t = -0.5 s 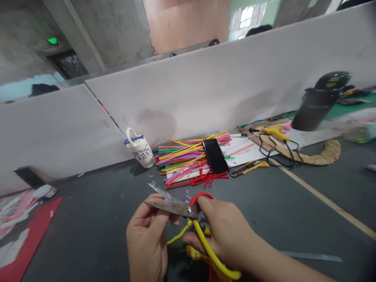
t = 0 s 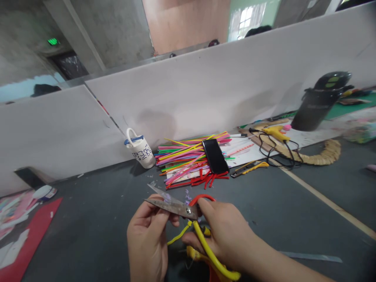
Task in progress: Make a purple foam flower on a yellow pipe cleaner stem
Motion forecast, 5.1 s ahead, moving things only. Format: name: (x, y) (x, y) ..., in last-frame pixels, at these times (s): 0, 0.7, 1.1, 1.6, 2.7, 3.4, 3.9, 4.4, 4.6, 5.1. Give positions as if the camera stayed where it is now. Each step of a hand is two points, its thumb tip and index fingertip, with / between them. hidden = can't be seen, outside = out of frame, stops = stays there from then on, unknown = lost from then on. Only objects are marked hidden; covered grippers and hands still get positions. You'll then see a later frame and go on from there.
scissors with red and yellow handles: (192, 214) (194, 211) (192, 213) (192, 215) (197, 210) (211, 199) (206, 200) (201, 202) (194, 208) (191, 214)
small purple foam piece: (167, 200) (165, 203) (168, 199) (168, 199) (170, 204) (195, 212) (193, 210) (178, 203) (168, 203) (166, 200)
left hand: (173, 205)/(167, 205) (169, 203)/(165, 204) (173, 205)/(168, 205) (172, 205)/(168, 206) (175, 205)/(172, 206) (196, 216)/(195, 217) (195, 217)/(196, 220) (182, 204)/(180, 207) (174, 205)/(171, 206) (170, 208)/(165, 206)
right hand: (180, 240)/(196, 219) (183, 233)/(199, 218) (180, 243)/(197, 220) (179, 242)/(197, 222) (191, 226)/(198, 221) (199, 209)/(201, 213) (200, 210)/(199, 212) (187, 224)/(200, 210) (182, 237)/(197, 215) (180, 243)/(194, 217)

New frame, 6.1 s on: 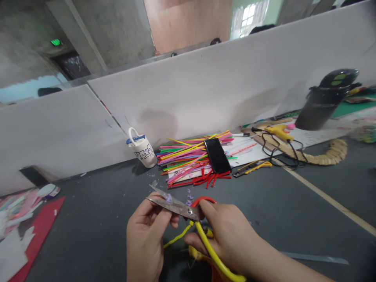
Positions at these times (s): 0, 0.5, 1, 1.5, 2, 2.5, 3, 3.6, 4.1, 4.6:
scissors with red and yellow handles: (193, 215) (195, 214) (195, 214) (195, 215) (196, 216) (212, 197) (209, 194) (209, 197) (194, 212) (193, 214)
small purple foam piece: (169, 200) (167, 203) (168, 200) (169, 201) (168, 202) (191, 216) (194, 212) (194, 210) (170, 199) (170, 198)
left hand: (172, 205)/(169, 204) (168, 206)/(168, 203) (169, 209)/(168, 212) (170, 209)/(170, 214) (170, 209)/(169, 204) (191, 218)/(191, 225) (191, 216)/(196, 219) (198, 214)/(196, 220) (173, 207)/(169, 204) (173, 207)/(170, 205)
right hand: (182, 240)/(197, 219) (187, 230)/(205, 223) (187, 242)/(199, 216) (185, 239)/(200, 218) (188, 233)/(207, 221) (202, 214)/(205, 217) (203, 209)/(206, 214) (197, 211)/(205, 213) (182, 244)/(199, 218) (181, 242)/(199, 218)

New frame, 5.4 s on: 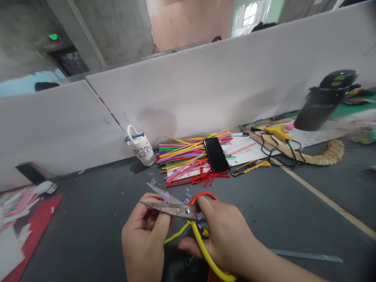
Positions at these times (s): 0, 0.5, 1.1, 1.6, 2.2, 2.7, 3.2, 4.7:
left hand: (167, 208)/(166, 209) (166, 210)/(165, 207) (165, 208)/(168, 208) (162, 209)/(164, 209) (166, 209)/(167, 208) (165, 207)/(167, 214) (165, 210)/(168, 210) (162, 214)/(167, 216)
right hand: (177, 247)/(196, 216) (177, 245)/(197, 217) (179, 240)/(198, 220) (181, 236)/(197, 214) (182, 232)/(199, 213) (183, 228)/(200, 215) (182, 231)/(199, 213) (181, 235)/(199, 216)

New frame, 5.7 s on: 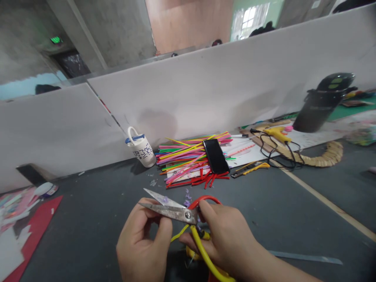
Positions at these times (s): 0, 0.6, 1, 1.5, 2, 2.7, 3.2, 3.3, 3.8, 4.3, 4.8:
scissors with red and yellow handles: (190, 218) (207, 204) (213, 193) (208, 193) (208, 193) (206, 196) (213, 187) (212, 191) (198, 202) (193, 212) (193, 212)
small purple foam piece: (164, 201) (177, 207) (197, 222) (195, 207) (194, 207) (195, 213) (195, 208) (192, 208) (177, 202) (166, 201) (166, 198)
left hand: (161, 215)/(167, 215) (181, 208)/(180, 212) (203, 224)/(200, 230) (195, 210)/(196, 215) (194, 207)/(194, 214) (195, 218)/(195, 219) (197, 211)/(193, 216) (194, 209)/(190, 213) (183, 205)/(178, 206) (171, 210)/(165, 209) (170, 207)/(167, 208)
right hand: (179, 236)/(198, 222) (194, 218)/(202, 220) (200, 217)/(202, 219) (201, 207)/(202, 211) (200, 204)/(202, 210) (197, 207)/(201, 214) (199, 204)/(200, 210) (199, 205)/(201, 210) (185, 227)/(199, 208) (182, 231)/(196, 210) (181, 230)/(198, 212)

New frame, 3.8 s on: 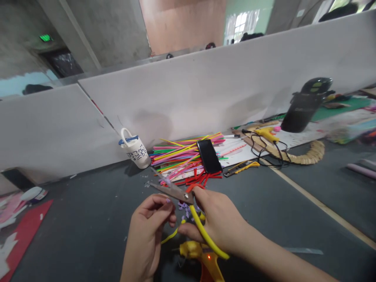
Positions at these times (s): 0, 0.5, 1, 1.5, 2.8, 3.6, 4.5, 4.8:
scissors with red and yellow handles: (190, 201) (185, 211) (185, 211) (185, 212) (184, 214) (187, 211) (200, 198) (199, 196)
small purple foam piece: (169, 201) (157, 201) (157, 198) (157, 199) (159, 200) (157, 206) (186, 212) (188, 210)
left hand: (174, 204)/(170, 206) (162, 209)/(157, 209) (162, 207)/(158, 207) (162, 209)/(158, 207) (161, 208)/(159, 210) (159, 208)/(157, 212) (182, 215)/(186, 228) (185, 217)/(188, 228)
right hand: (177, 226)/(191, 207) (174, 230)/(188, 209) (173, 229)/(190, 211) (174, 229)/(191, 214) (173, 234)/(189, 216) (176, 227)/(193, 219) (192, 212)/(196, 215) (195, 212)/(195, 213)

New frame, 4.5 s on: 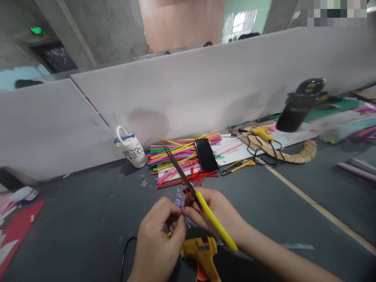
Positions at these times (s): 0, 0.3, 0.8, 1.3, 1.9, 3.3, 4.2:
scissors with red and yellow handles: (197, 197) (195, 195) (197, 188) (200, 183) (205, 181) (196, 197) hidden
left hand: (178, 214)/(182, 228) (181, 216)/(184, 227) (187, 210)/(189, 218) (190, 207)/(188, 213) (179, 203)/(177, 196) (142, 221)/(130, 237) (162, 232)/(166, 235)
right hand: (188, 212)/(192, 214) (191, 211)/(192, 212) (192, 203)/(193, 206) (190, 198)/(195, 204) (201, 191)/(207, 195) (199, 206)/(203, 196) unknown

